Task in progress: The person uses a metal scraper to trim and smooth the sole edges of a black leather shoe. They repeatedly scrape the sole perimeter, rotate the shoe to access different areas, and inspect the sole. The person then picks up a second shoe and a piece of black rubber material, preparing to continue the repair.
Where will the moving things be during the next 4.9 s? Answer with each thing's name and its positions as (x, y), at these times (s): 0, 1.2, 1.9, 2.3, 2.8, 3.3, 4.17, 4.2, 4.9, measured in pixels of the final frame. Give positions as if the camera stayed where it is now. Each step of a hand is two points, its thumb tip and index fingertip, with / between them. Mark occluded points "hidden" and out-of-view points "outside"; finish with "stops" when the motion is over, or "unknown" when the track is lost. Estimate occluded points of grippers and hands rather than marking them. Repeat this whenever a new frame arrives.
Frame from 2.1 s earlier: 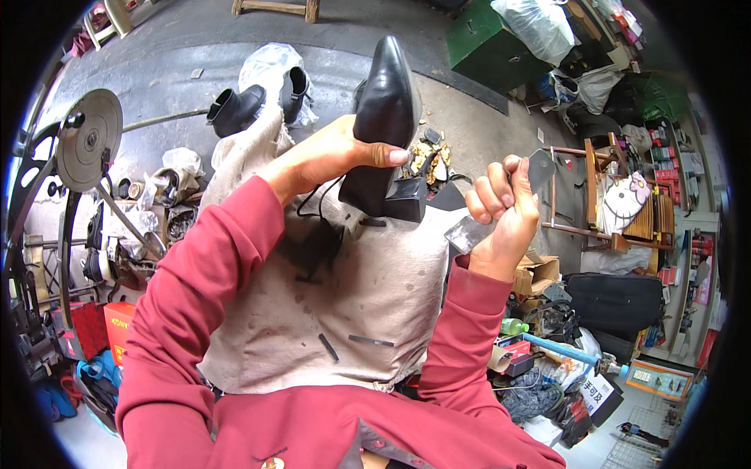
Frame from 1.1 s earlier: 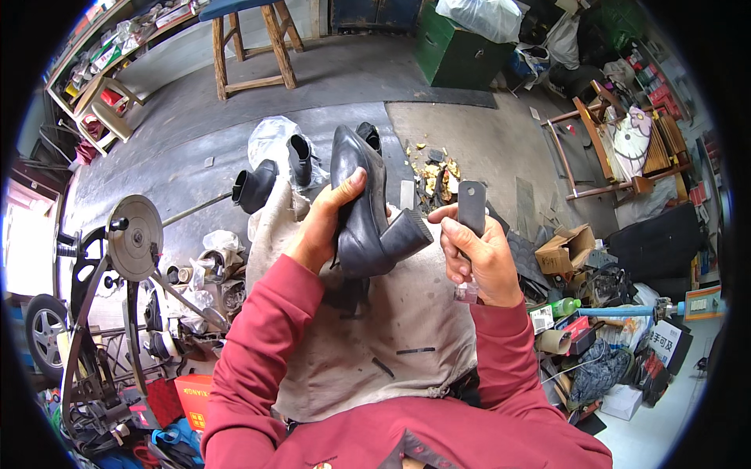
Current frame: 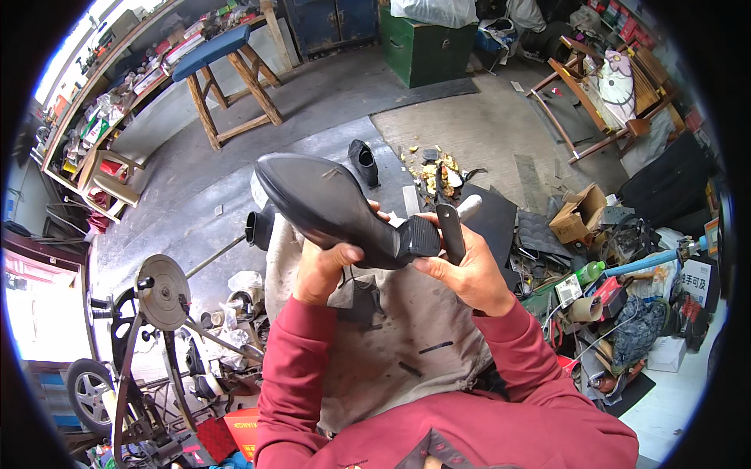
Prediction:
black leather heeled shoe: (343, 217) (363, 216) (359, 213) (359, 211) (363, 208) (362, 204) stops
flat metal scraper: (452, 237) (428, 225) (480, 215) (449, 189) (427, 180) (421, 176) (423, 173) (423, 173) (456, 194)
left hand: (364, 255)/(369, 201) (399, 285)/(377, 228) (392, 269)/(372, 222) (393, 272)/(376, 226) (395, 275)/(381, 230) (397, 271)/(385, 213) (397, 265)/(383, 225) (397, 265)/(383, 225) (400, 262)/(382, 214)
right hand: (417, 265)/(418, 220) (414, 233)/(423, 246) (475, 194)/(455, 187) (451, 156)/(433, 145) (423, 152)/(408, 139) (409, 150)/(397, 140) (410, 154)/(397, 138) (410, 154)/(397, 138) (436, 193)/(427, 187)

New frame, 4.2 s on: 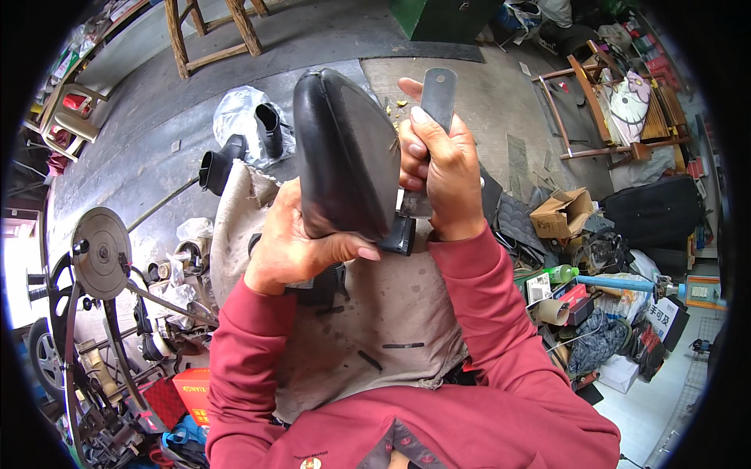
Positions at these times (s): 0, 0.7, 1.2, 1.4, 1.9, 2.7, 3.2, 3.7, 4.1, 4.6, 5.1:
black leather heeled shoe: (349, 166) (352, 164) (347, 160) (343, 163) (376, 182) (346, 211) (347, 174) (300, 115) (308, 117) (301, 120) (301, 120)
flat metal scraper: (429, 138) (465, 175) (460, 177) (442, 202) (455, 202) (432, 218) (473, 201) (511, 195) (480, 174) (384, 136) (359, 115)
left hand: (381, 259)/(368, 199) (384, 254)/(368, 184) (381, 225)/(357, 156) (377, 207)/(349, 144) (308, 182)/(321, 131) (324, 218)/(346, 217) (340, 209)/(341, 200) (309, 126)/(304, 120) (309, 141)/(307, 130) (284, 144)/(287, 133) (218, 230)/(225, 233)
right hand: (419, 112)/(404, 87) (441, 169)/(429, 156) (434, 192)/(428, 171) (405, 248)/(408, 182) (443, 187)/(438, 203) (420, 201)/(395, 207) (441, 199)/(433, 182) (506, 174)/(495, 170) (464, 176)/(462, 177) (378, 145)/(378, 137) (358, 121)/(361, 115)

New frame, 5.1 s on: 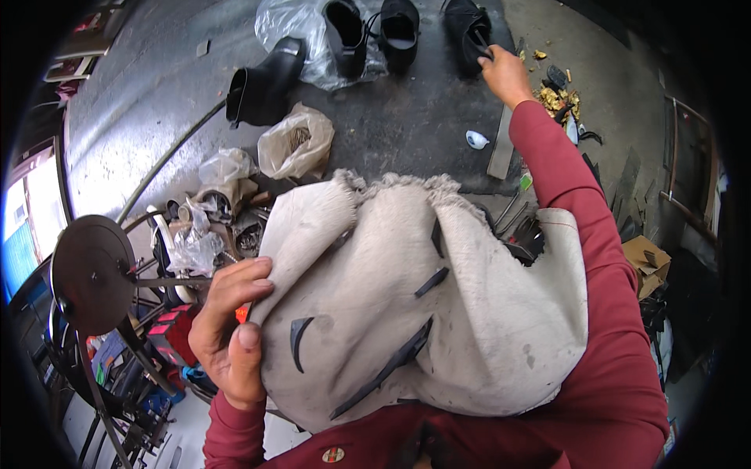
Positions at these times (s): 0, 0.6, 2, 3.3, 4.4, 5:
black leather heeled shoe: (467, 34) (682, 116) (435, 461) (503, 438) (515, 445) (577, 419)
flat metal scraper: (483, 48) (714, 175) (549, 453) (605, 372) (598, 386) (632, 350)
left hand: (254, 334)/(262, 285) (270, 296)/(278, 265) (436, 457)/(422, 429) (478, 422)/(505, 384) (496, 424)/(515, 395) (562, 392)/(572, 374)
right hand: (481, 57)/(486, 49) (695, 159)/(703, 161) (522, 462)/(528, 439) (653, 355)/(658, 327) (653, 371)/(657, 349) (687, 332)/(690, 305)

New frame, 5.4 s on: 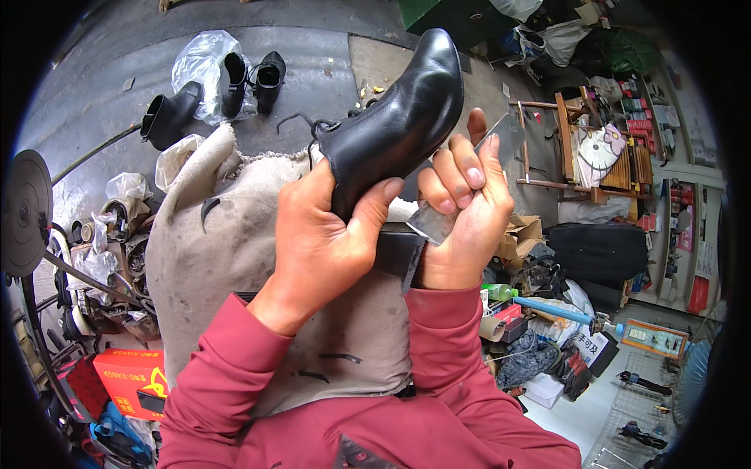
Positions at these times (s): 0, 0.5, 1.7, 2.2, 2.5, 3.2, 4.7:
black leather heeled shoe: (392, 138) (398, 140) (408, 146) (412, 145) (417, 146) (417, 147) (383, 164)
flat metal scraper: (465, 179) (474, 184) (484, 199) (479, 211) (479, 215) (479, 226) (475, 230)
left hand: (391, 183)/(387, 152) (398, 181)/(396, 147) (403, 182)/(405, 151) (402, 184)/(406, 151) (405, 182)/(411, 149) (409, 179)/(417, 154) (396, 166)/(392, 143)
right hand: (502, 139)/(476, 110) (509, 144)/(483, 115) (515, 159)/(489, 139) (503, 172)/(481, 157) (504, 180)/(482, 164) (501, 197)/(478, 188) (415, 271)/(434, 202)

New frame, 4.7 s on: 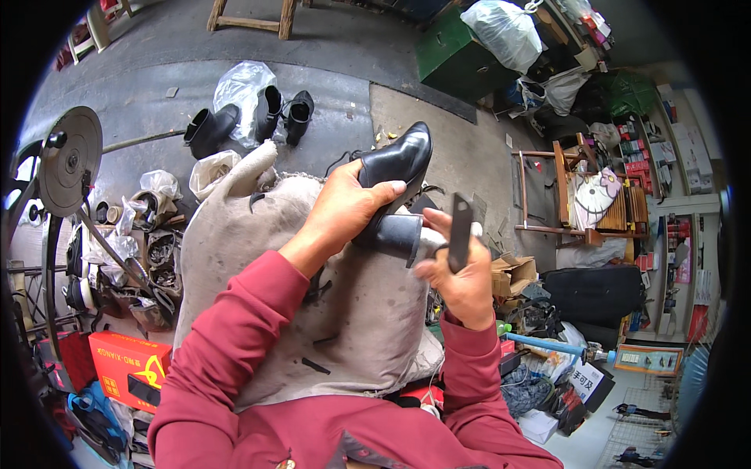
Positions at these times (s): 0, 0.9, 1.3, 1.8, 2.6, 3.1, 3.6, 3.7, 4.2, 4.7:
black leather heeled shoe: (392, 185) (319, 277) (304, 268) (304, 265) (306, 259) (303, 259) stops
flat metal scraper: (460, 237) (439, 290) (405, 246) (389, 239) (392, 242) (395, 245) (401, 246) (404, 247) (406, 257) (406, 262)
left hand: (402, 186)/(400, 172) (331, 282)/(319, 248) (307, 277)/(297, 236) (310, 266)/(300, 235) (316, 249)/(307, 238) (319, 248)/(307, 243) (320, 244)/(304, 246) (322, 245)/(304, 246) stops
right hand: (411, 266)/(429, 217) (463, 276)/(406, 254) (429, 200)/(411, 170) (416, 191)/(394, 169) (420, 195)/(399, 173) (425, 196)/(405, 172) (437, 198)/(413, 170) (443, 199)/(421, 170) (449, 207)/(432, 184) (456, 216)/(440, 202)

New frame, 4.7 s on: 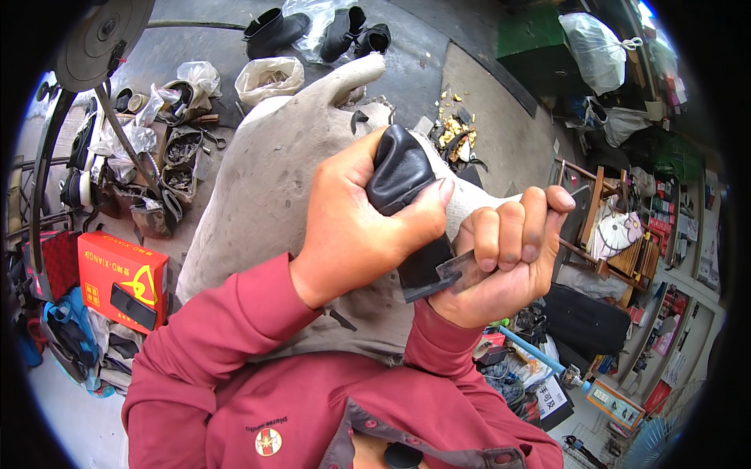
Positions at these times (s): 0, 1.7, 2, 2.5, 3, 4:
black leather heeled shoe: (406, 193) (413, 170) (430, 185) (502, 264) (437, 221) (431, 223)
flat metal scraper: (512, 240) (534, 253) (528, 260) (552, 282) (538, 250) (503, 221)
left hand: (443, 188)/(418, 184) (448, 169)/(423, 167) (470, 160)/(446, 159) (555, 312)/(560, 254) (452, 240)/(444, 222) (447, 227)/(436, 227)
right hand: (569, 215)/(572, 199) (586, 245)/(568, 224) (526, 254)/(519, 202) (546, 280)/(537, 238) (577, 241)/(565, 202) (538, 197)/(530, 167)

